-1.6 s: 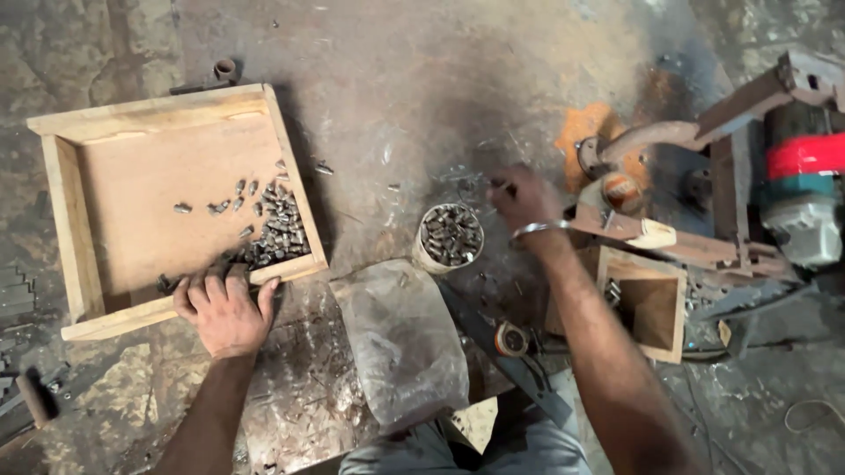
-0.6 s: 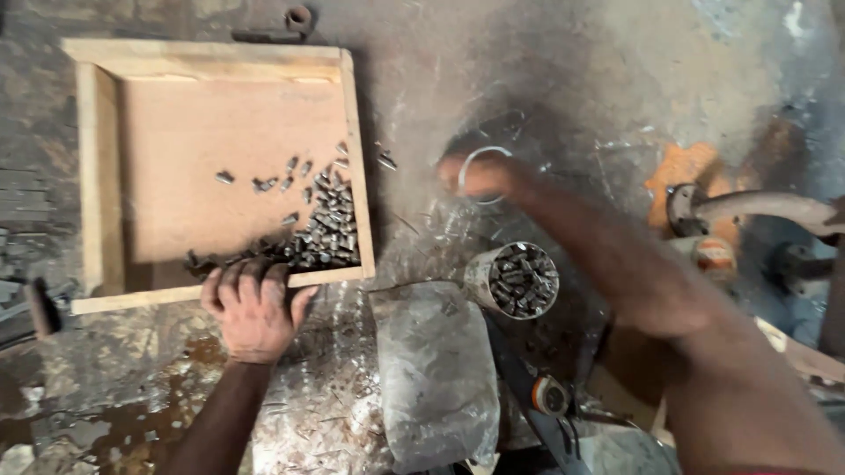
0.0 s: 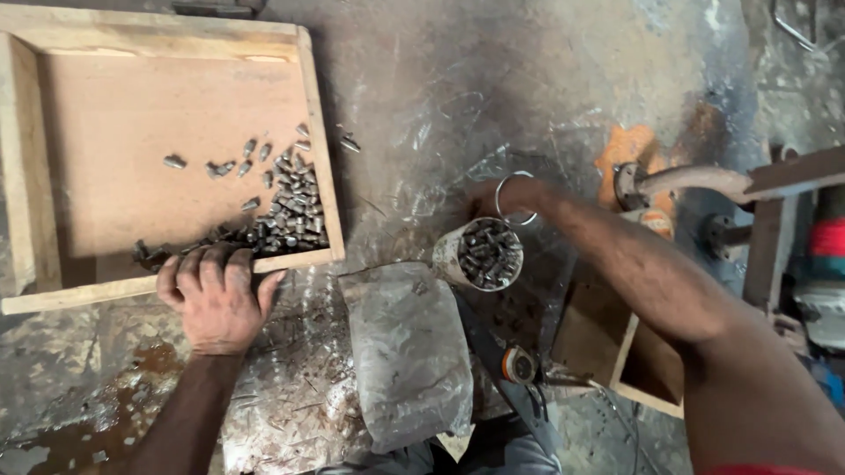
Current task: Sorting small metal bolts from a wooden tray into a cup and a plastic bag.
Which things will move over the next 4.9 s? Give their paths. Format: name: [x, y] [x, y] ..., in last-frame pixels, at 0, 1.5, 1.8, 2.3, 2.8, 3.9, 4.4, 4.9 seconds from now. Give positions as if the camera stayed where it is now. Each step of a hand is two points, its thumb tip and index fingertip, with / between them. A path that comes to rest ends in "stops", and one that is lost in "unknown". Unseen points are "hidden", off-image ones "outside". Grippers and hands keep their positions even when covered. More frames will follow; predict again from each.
white paper cup: [481, 255] [481, 255] [463, 251] [455, 239] [394, 108] [374, 88] stops
left hand: [281, 270]/[242, 252] [273, 252]/[231, 234] [271, 255]/[230, 235] [269, 256]/[228, 233] [272, 260]/[233, 240] [275, 258]/[234, 238] [260, 261]/[214, 233] [290, 325]/[257, 298]
right hand: [479, 228]/[472, 223] [495, 256]/[540, 208] [428, 280]/[493, 209] [438, 245]/[473, 204] [377, 107]/[411, 62] [395, 122]/[427, 80] [425, 375]/[462, 328] [428, 406]/[465, 352]

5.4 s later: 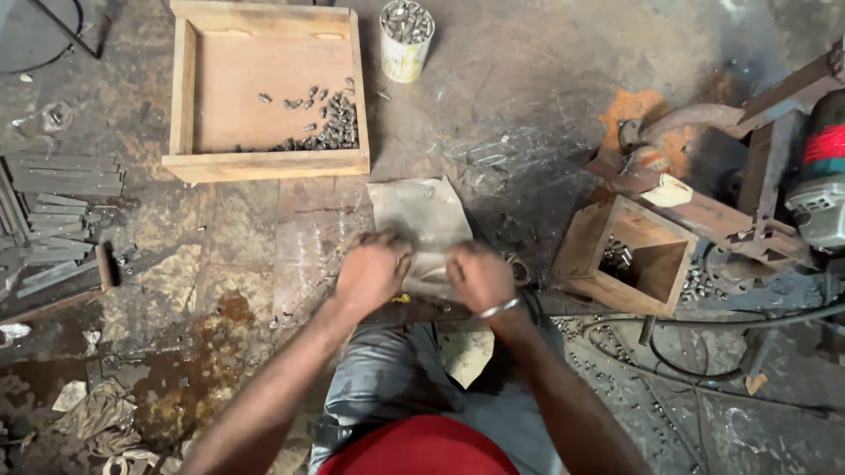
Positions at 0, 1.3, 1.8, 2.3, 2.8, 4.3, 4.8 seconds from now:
white paper cup: [405, 41] [405, 41] [405, 41] [405, 41] [405, 41] [412, 91] [450, 158]
translucent plastic bag: [422, 235] [436, 233] [460, 212] [480, 228] [465, 241] [368, 273] [355, 229]
left hand: [409, 260]/[409, 250] [444, 259]/[438, 235] [443, 233]/[436, 224] [451, 230]/[445, 221] [429, 244]/[418, 236] [344, 282]/[350, 291] [332, 243]/[330, 249]
right hand: [449, 263]/[451, 257] [477, 268]/[464, 256] [492, 259]/[481, 243] [483, 250]/[476, 217] [468, 275]/[449, 238] [389, 119]/[431, 90] [429, 180]/[470, 155]

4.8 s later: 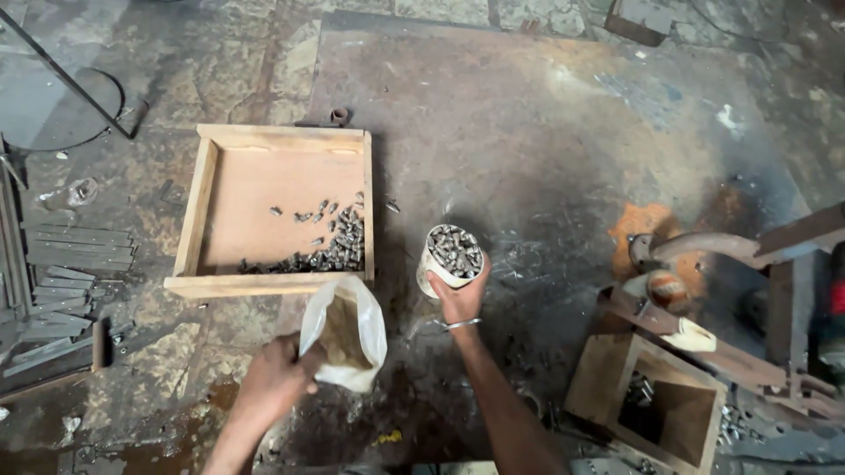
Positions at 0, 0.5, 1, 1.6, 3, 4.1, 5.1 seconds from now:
white paper cup: [450, 260] [468, 326] [513, 352] [467, 359] [471, 356] hidden [469, 350]
translucent plastic bag: [345, 332] [365, 326] [426, 324] [396, 329] [397, 309] [435, 305] [419, 287]
left hand: [318, 352]/[316, 355] [340, 346]/[324, 356] [415, 327]/[388, 319] [442, 343]/[422, 340] [454, 336]/[453, 327] [448, 409]/[455, 395] [424, 309]/[454, 298]
right hand: [429, 275]/[474, 247] [446, 345]/[496, 312] [493, 377]/[548, 332] [448, 386]/[485, 332] [487, 312]/[485, 309] [493, 364]/[493, 364] [444, 325]/[471, 269]

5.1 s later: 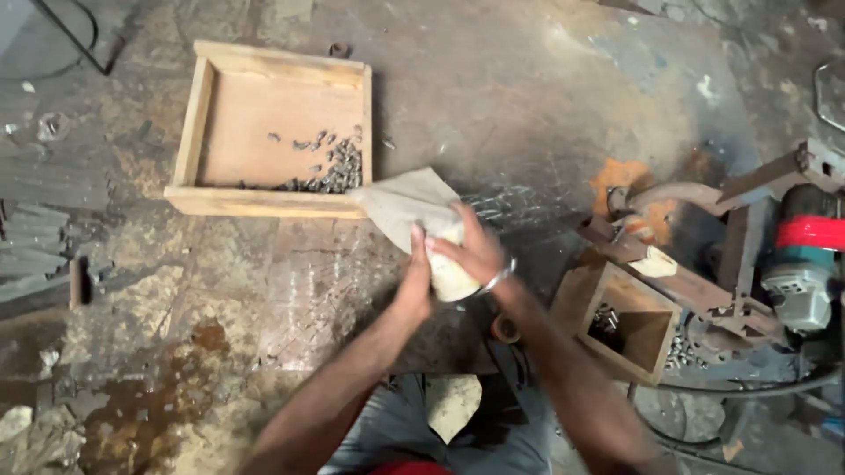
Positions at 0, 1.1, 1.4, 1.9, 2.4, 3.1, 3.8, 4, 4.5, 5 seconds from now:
white paper cup: [452, 267] [455, 205] [465, 208] [522, 175] [513, 225] [531, 205] [531, 205] [531, 205] [516, 203] [528, 172]
translucent plastic bag: [409, 208] [436, 223] [431, 225] [432, 219] [441, 216] [480, 126] [450, 92] [445, 85] stops
left hand: [413, 229]/[439, 228] [415, 224]/[469, 200] [400, 235]/[427, 251] [415, 192]/[397, 187] [452, 245]/[433, 193] [510, 77]/[501, 80] [474, 63]/[451, 42] [466, 59]/[436, 31] [383, 253]/[368, 236] [371, 265]/[361, 246]
right hand: [431, 237]/[458, 193] [435, 226]/[438, 173] [459, 220]/[458, 174] [513, 194]/[549, 161] [489, 249]/[535, 227] [499, 285]/[544, 265] [500, 309]/[532, 275] [499, 305]/[533, 272] [507, 230]/[515, 225] [517, 193]/[523, 177]

